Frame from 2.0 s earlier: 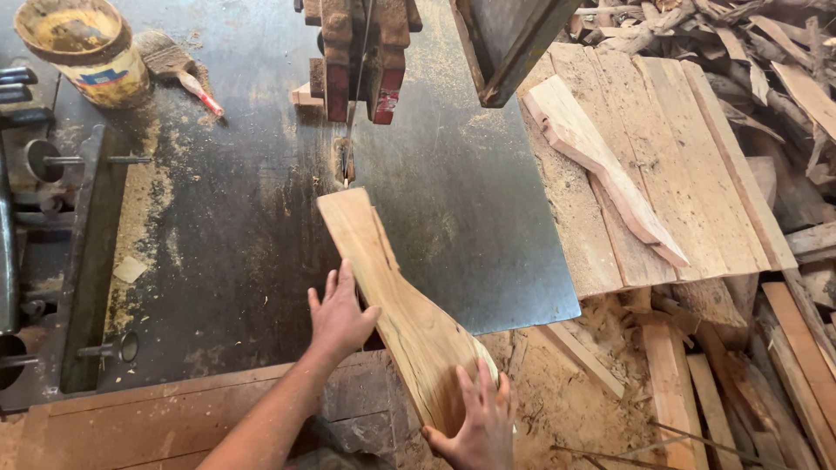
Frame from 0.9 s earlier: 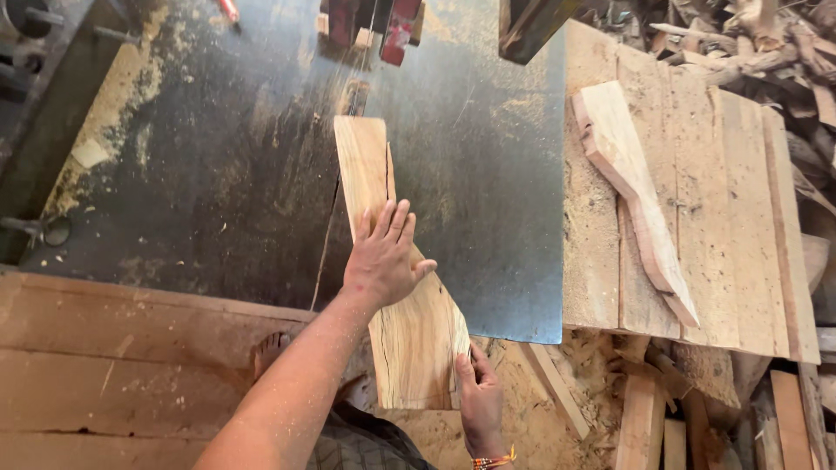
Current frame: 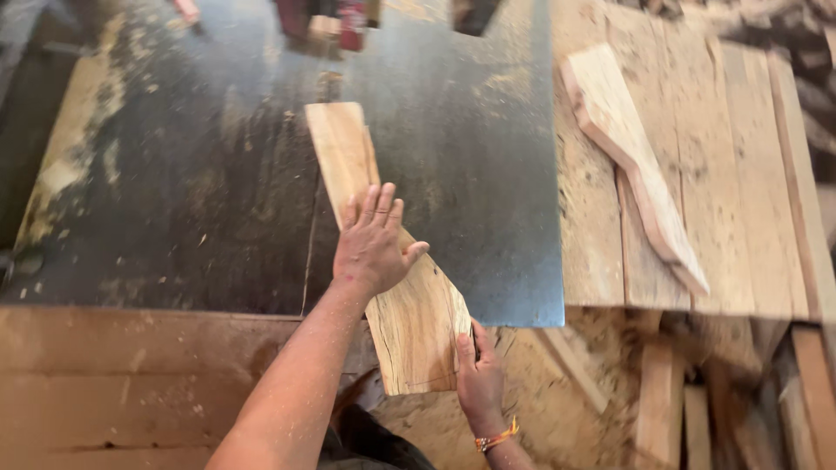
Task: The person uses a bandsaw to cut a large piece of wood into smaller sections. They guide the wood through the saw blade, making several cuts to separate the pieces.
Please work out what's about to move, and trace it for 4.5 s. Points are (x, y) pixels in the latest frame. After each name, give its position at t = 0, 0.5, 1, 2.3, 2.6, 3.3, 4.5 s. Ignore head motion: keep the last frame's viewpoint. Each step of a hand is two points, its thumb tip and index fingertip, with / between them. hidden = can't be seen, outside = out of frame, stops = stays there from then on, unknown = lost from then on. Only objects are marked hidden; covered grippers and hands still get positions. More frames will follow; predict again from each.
curved wooden plank with dark cracks: (389, 257) (375, 253) (377, 245) (382, 234) (370, 247) (364, 236) (366, 221)
left hand: (424, 242)/(394, 196) (420, 244)/(392, 201) (420, 243)/(394, 207) (415, 233)/(391, 208) (405, 245)/(381, 217) (403, 239)/(382, 213) (413, 233)/(398, 210)
right hand: (463, 335)/(467, 318) (457, 338)/(469, 320) (380, 357)/(443, 304) (360, 330)/(420, 287) (341, 345)/(404, 302) (336, 332)/(400, 294) (334, 312)/(402, 271)

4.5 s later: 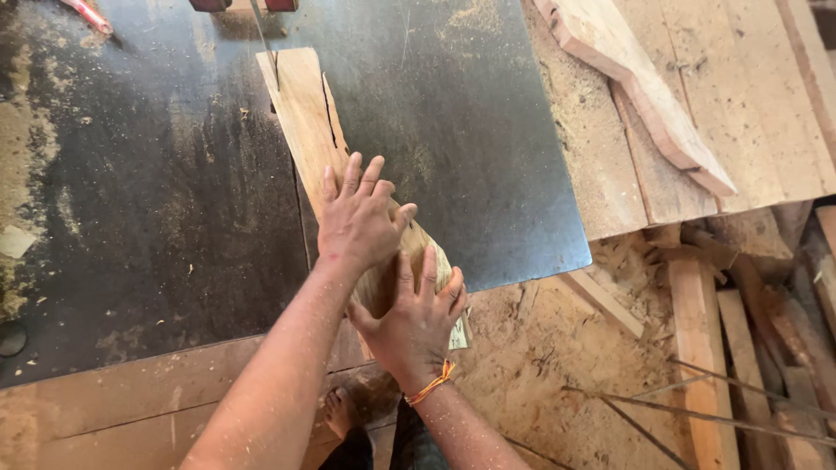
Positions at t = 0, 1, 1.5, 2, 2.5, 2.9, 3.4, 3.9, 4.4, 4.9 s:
curved wooden plank with dark cracks: (355, 202) (348, 190) (349, 184) (346, 176) (345, 168) (347, 165) (343, 156) (341, 152) (339, 146) (336, 148)
left hand: (409, 203)/(387, 182) (409, 196)/(383, 182) (411, 188)/(389, 162) (415, 189)/(400, 171) (410, 183)/(398, 171) (386, 199)/(377, 167) (370, 311)/(325, 257) (358, 297)/(326, 249) (357, 298)/(321, 248) (351, 293)/(317, 247)
right hand: (347, 305)/(407, 246) (337, 288)/(399, 238) (337, 282)/(398, 225) (342, 271)/(404, 216) (337, 267)/(402, 208) (343, 261)/(399, 205) (334, 249)/(396, 202) (330, 242)/(393, 196) (360, 257)/(389, 201) (352, 256)/(386, 199)

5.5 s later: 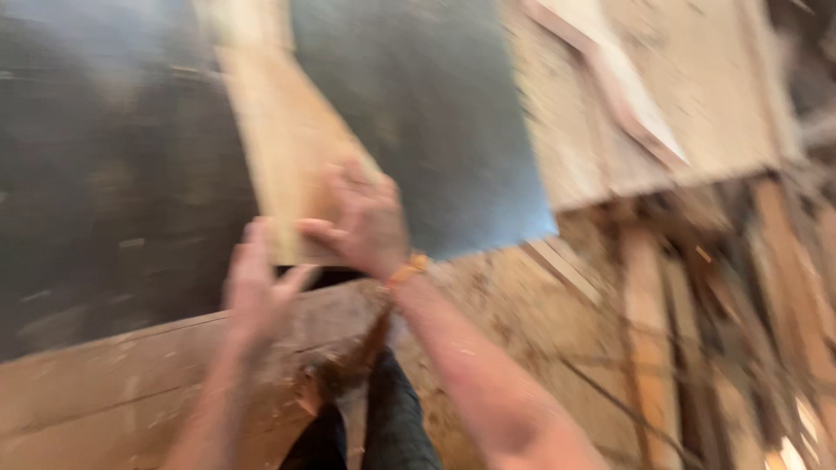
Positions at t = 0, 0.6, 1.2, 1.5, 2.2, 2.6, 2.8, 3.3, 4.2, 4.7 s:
curved wooden plank with dark cracks: (290, 124) (285, 107) (284, 105) (281, 103) (281, 101) (278, 95) (277, 95) (274, 91) (269, 88) (266, 81)
left hand: (314, 265)/(266, 214) (298, 254)/(261, 213) (297, 249)/(258, 209) (291, 245)/(254, 208) (278, 236)/(245, 200) (275, 231)/(242, 196) (271, 230)/(239, 194) (268, 223)/(238, 190) (259, 211)/(230, 179) (249, 202)/(223, 169)
right hand: (302, 227)/(336, 168) (299, 223)/(335, 165) (298, 219)/(337, 160) (297, 216)/(334, 157) (288, 210)/(327, 155) (293, 202)/(326, 149) (290, 200)/(324, 150) (289, 190)/(322, 143) (286, 171)/(320, 133) (282, 162)/(315, 128)

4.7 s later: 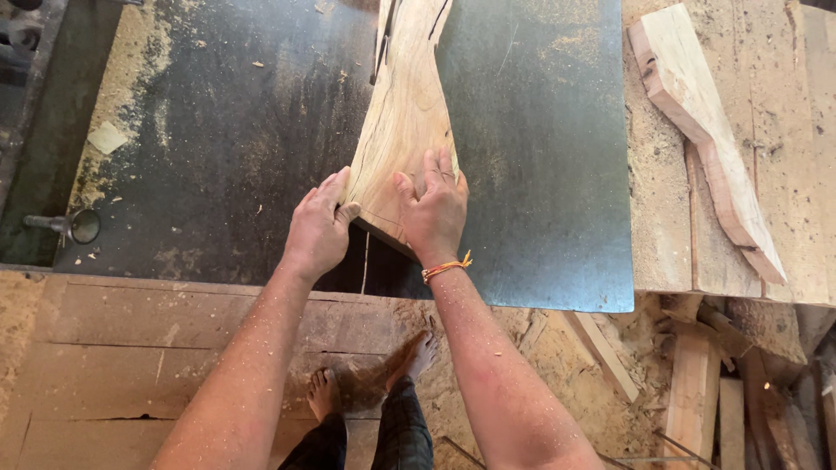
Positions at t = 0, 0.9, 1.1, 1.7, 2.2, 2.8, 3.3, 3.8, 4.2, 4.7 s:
curved wooden plank with dark cracks: (408, 102) (402, 95) (400, 98) (399, 98) (401, 92) (396, 136) (408, 202) (399, 197) (402, 181) (405, 182)
left hand: (356, 202)/(343, 167) (338, 191)/(329, 155) (333, 190)/(328, 155) (328, 179)/(324, 147) (323, 176)/(321, 144) (329, 223)/(325, 189) (330, 293)/(329, 257) (365, 305)/(295, 249) (305, 279)/(286, 194) (263, 203)/(292, 140)
right hand: (397, 174)/(432, 152) (390, 173)/(431, 152) (392, 173)/(440, 151) (395, 165)/(442, 144) (401, 164)/(439, 146) (406, 204)/(441, 178) (411, 277)/(447, 253) (436, 263)/(457, 230) (499, 203)/(517, 131) (514, 240)/(538, 197)

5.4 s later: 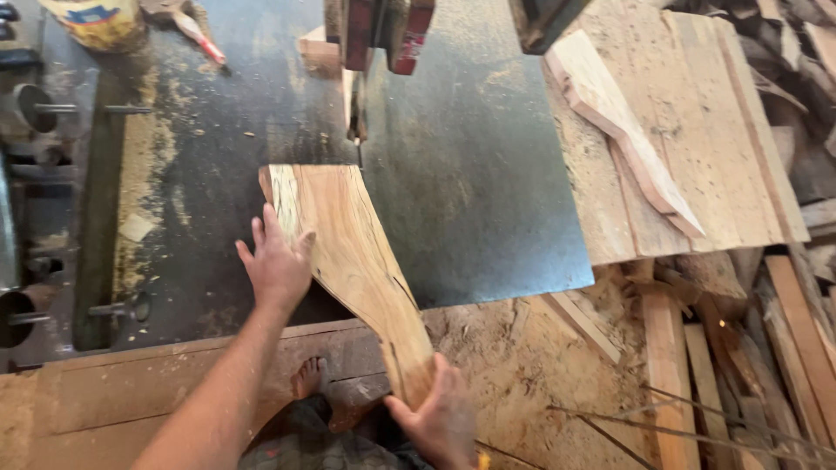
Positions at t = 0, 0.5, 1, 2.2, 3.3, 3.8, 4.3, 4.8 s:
curved wooden plank with dark cracks: (359, 268) (362, 248) (358, 233) (349, 215) (346, 210) (349, 203) (349, 197) (350, 190)
left hand: (313, 233)/(263, 206) (332, 233)/(277, 204) (330, 213)/(277, 187) (324, 205)/(282, 189) (329, 203)/(283, 183) (345, 222)/(292, 184) (350, 225)/(295, 182) (349, 217)/(295, 174)
right hand: (389, 402)/(441, 350) (364, 378)/(424, 332) (360, 360)/(421, 316) (344, 346)/(409, 307) (343, 332)/(404, 294) (353, 320)/(409, 282) (357, 315)/(411, 275) (356, 309)/(409, 271)

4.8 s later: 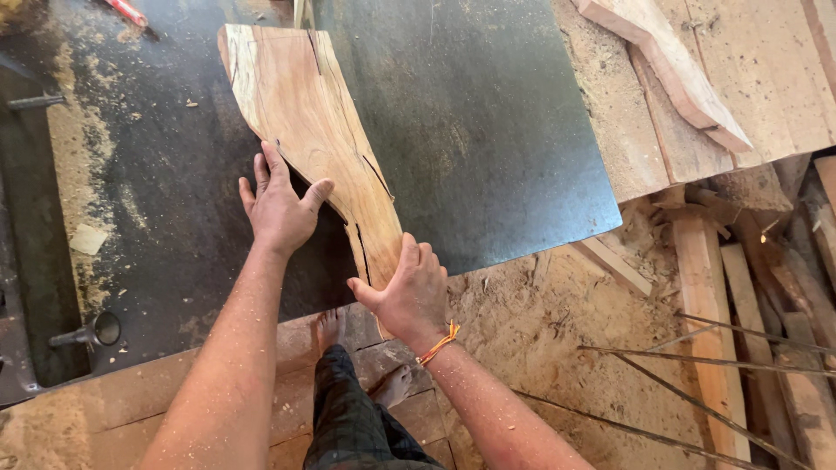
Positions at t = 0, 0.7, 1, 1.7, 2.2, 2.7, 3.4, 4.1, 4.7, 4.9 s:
curved wooden plank with dark cracks: (327, 153) (323, 146) (321, 142) (319, 138) (317, 137) (315, 133) (311, 126) (311, 115) (308, 111) (309, 108)
left hand: (332, 184)/(263, 143) (328, 174)/(259, 137) (325, 170)/(257, 133) (320, 162)/(254, 126) (315, 162)/(249, 125) (325, 174)/(249, 129) (320, 156)/(250, 119) (313, 144)/(248, 107) (310, 137)/(246, 100) (309, 136)/(245, 99)
right hand: (354, 286)/(407, 235) (350, 276)/(405, 229) (347, 273)/(403, 226) (341, 268)/(394, 224) (338, 262)/(393, 218) (350, 267)/(402, 221) (347, 254)/(398, 209) (338, 247)/(393, 204) (331, 244)/(389, 202) (328, 243)/(386, 204)

